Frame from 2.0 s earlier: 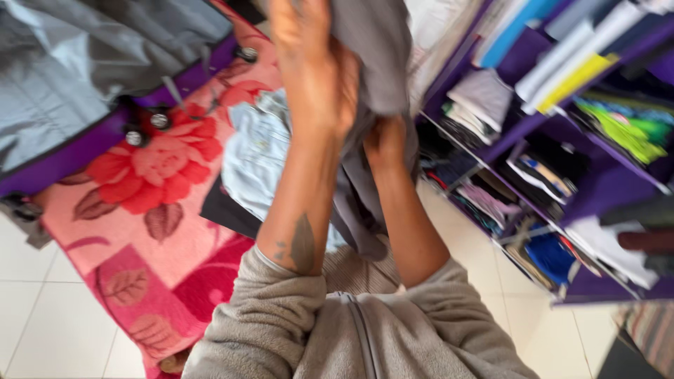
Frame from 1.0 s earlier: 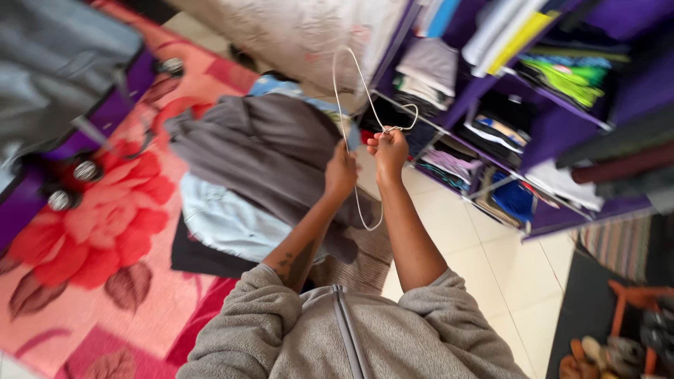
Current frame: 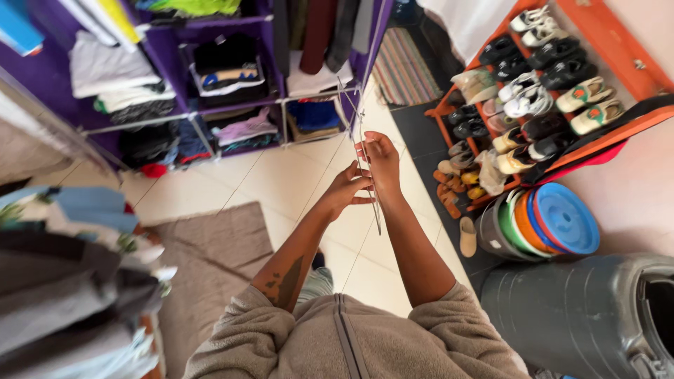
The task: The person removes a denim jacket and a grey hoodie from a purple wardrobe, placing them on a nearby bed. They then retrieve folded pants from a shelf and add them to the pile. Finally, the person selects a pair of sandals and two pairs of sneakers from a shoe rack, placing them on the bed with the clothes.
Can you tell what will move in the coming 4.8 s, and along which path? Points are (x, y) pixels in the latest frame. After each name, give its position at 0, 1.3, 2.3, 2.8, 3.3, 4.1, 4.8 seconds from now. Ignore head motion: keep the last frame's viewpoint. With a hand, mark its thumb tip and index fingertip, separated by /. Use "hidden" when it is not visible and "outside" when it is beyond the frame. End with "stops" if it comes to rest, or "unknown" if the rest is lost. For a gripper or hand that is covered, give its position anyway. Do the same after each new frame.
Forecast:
white wire hanger: (363, 158) outside hidden hidden hidden hidden hidden
left hand: (372, 180)/(366, 169) outside outside outside outside (335, 98)/(337, 95) (305, 127)/(299, 129)
right hand: (368, 142)/(365, 137) outside outside outside outside (342, 87)/(339, 87) (325, 118)/(316, 110)

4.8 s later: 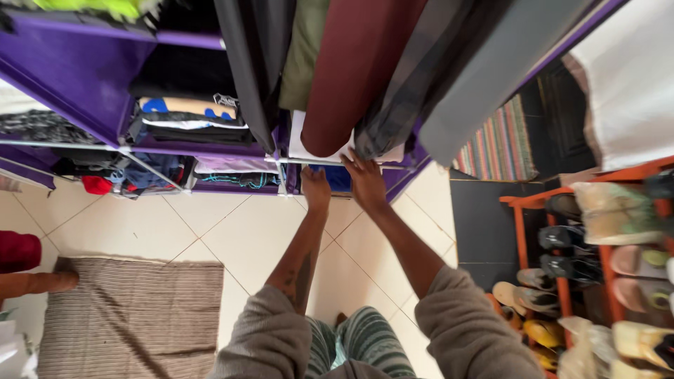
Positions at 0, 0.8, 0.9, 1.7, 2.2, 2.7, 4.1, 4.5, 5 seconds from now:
folded tan sweater with blue collar: hidden (312, 156) (310, 157) (298, 151) (341, 196) (250, 323) outside hidden outside
left hand: (322, 168)/(312, 168) (288, 138)/(269, 131) (288, 133)/(271, 131) (283, 145)/(279, 139) (301, 199)/(308, 188) (188, 354)/(207, 309) outside unknown
right hand: (357, 173)/(343, 155) (337, 143)/(327, 131) (335, 142)/(321, 129) (328, 149)/(336, 118) (352, 167)/(349, 146) (293, 302)/(279, 252) unknown

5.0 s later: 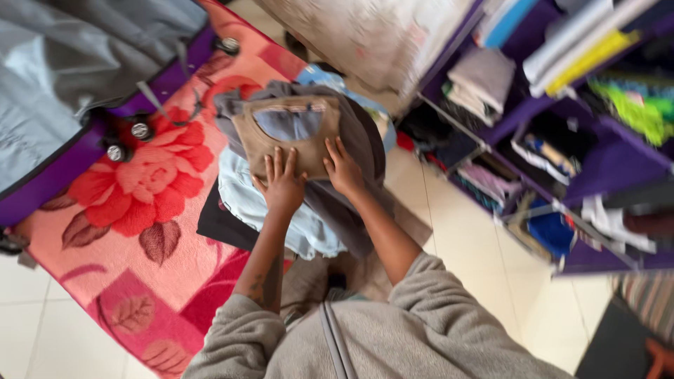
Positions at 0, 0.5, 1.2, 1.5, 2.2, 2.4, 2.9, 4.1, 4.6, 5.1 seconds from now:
folded tan sweater with blue collar: (290, 137) (340, 166) (340, 166) (340, 166) (340, 166) (340, 166) (340, 166) hidden hidden hidden
folded olive-brown pants: hidden hidden hidden hidden (614, 222) (614, 222) hidden hidden hidden (506, 166)
left hand: (307, 177)/(293, 151) (345, 217)/(346, 190) (435, 306)/(445, 287) (483, 339)/(494, 326) (535, 362)/(545, 351) (542, 339)/(550, 329) (545, 276)/(549, 268) (498, 201)/(500, 192) stops
right hand: (326, 162)/(328, 140) (353, 210)/(360, 186) (437, 294)/(442, 277) (488, 335)/(494, 319) (537, 354)/(542, 341) (546, 336)/(550, 325) (545, 282)/(546, 274) (502, 201)/(505, 197) (514, 176)/(521, 171) (519, 173)/(521, 171)

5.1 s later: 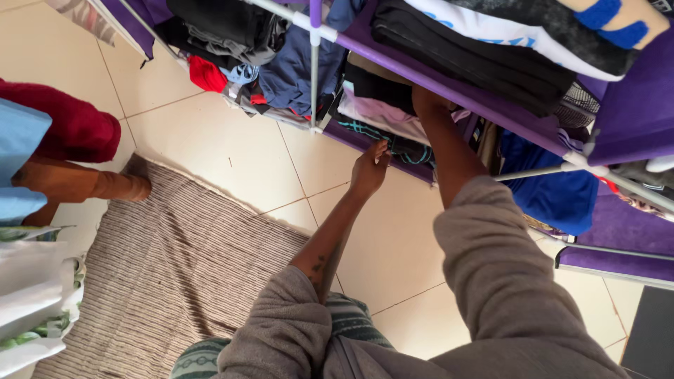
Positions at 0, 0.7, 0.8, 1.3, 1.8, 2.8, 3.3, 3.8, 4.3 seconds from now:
folded olive-brown pants: (381, 72) (370, 103) (368, 112) (356, 148) (353, 150) (333, 144) (458, 353) hidden hidden
folded white garment: (381, 120) (381, 120) (381, 120) (381, 120) (400, 116) (397, 179) (378, 267) hidden hidden
left hand: (388, 154)/(384, 141) (359, 126)/(358, 121) (357, 133)/(353, 126) (346, 162)/(338, 154) (343, 162)/(335, 154) (364, 182)/(375, 170) (342, 222)/(359, 209) outside unknown
right hand: (420, 76)/(424, 69) (381, 144)/(389, 128) (411, 124)/(412, 119) (411, 137)/(409, 120) (407, 120)/(403, 114) (386, 160)/(436, 116) (442, 229)/(437, 155) unknown

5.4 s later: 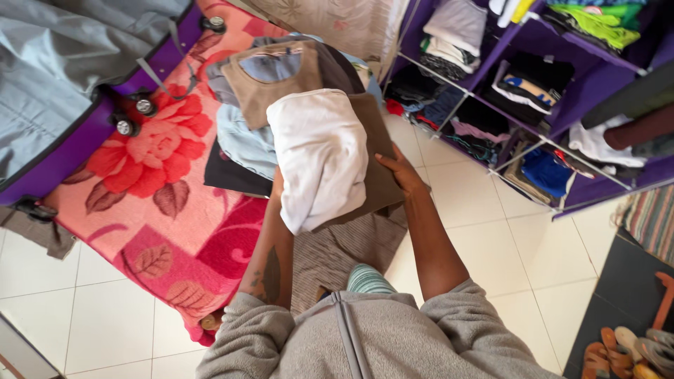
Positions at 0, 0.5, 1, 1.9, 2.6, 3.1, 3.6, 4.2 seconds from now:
folded olive-brown pants: (374, 163) (309, 54) (293, 64) (288, 54) (348, 88) (348, 88) hidden hidden
folded white garment: (318, 156) (262, 67) (251, 64) (241, 62) (294, 66) (294, 66) hidden hidden
left hand: (300, 139)/(317, 134) (244, 69)/(249, 66) (275, 84)/(241, 63) (285, 94)/(268, 75) (402, 204)/(412, 188) (492, 291)/(503, 287) (561, 334)/(566, 336) (639, 370)/(639, 373)
right hand: (377, 155)/(377, 138) (333, 71)/(337, 53) (315, 75)/(325, 76) (313, 91)/(319, 93) (413, 192)/(410, 191) (507, 289)/(504, 284) (577, 349)/(573, 342) outside

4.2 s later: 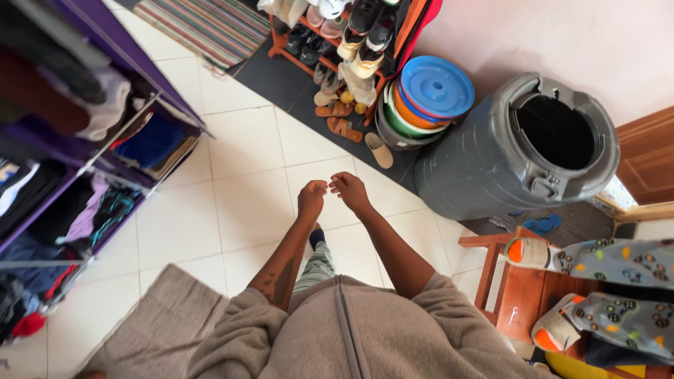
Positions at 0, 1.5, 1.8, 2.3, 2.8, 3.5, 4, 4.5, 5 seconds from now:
brown leather sandal: (344, 130) (317, 135) (285, 121) (279, 117) (267, 87) (274, 65) (309, 78) (265, 121) (211, 303)
brown leather sandal: (334, 109) (334, 109) (334, 109) (321, 123) (302, 53) (298, 54) (323, 60) (285, 107) (226, 289)
left hand: (322, 190)/(325, 186) (312, 146)/(301, 145) (296, 127)/(291, 125) (287, 122)/(283, 121) (273, 94)/(254, 88) (286, 69)/(303, 72) (325, 76)/(330, 85) (283, 125)/(278, 129) (232, 309)/(224, 311)
right hand: (336, 180)/(332, 181) (316, 126)/(315, 127) (306, 110)/(304, 112) (322, 117)/(323, 115) (311, 62)/(308, 51) (310, 51)/(313, 40) (329, 71)/(328, 60) (294, 108)/(288, 119) (246, 301)/(235, 298)

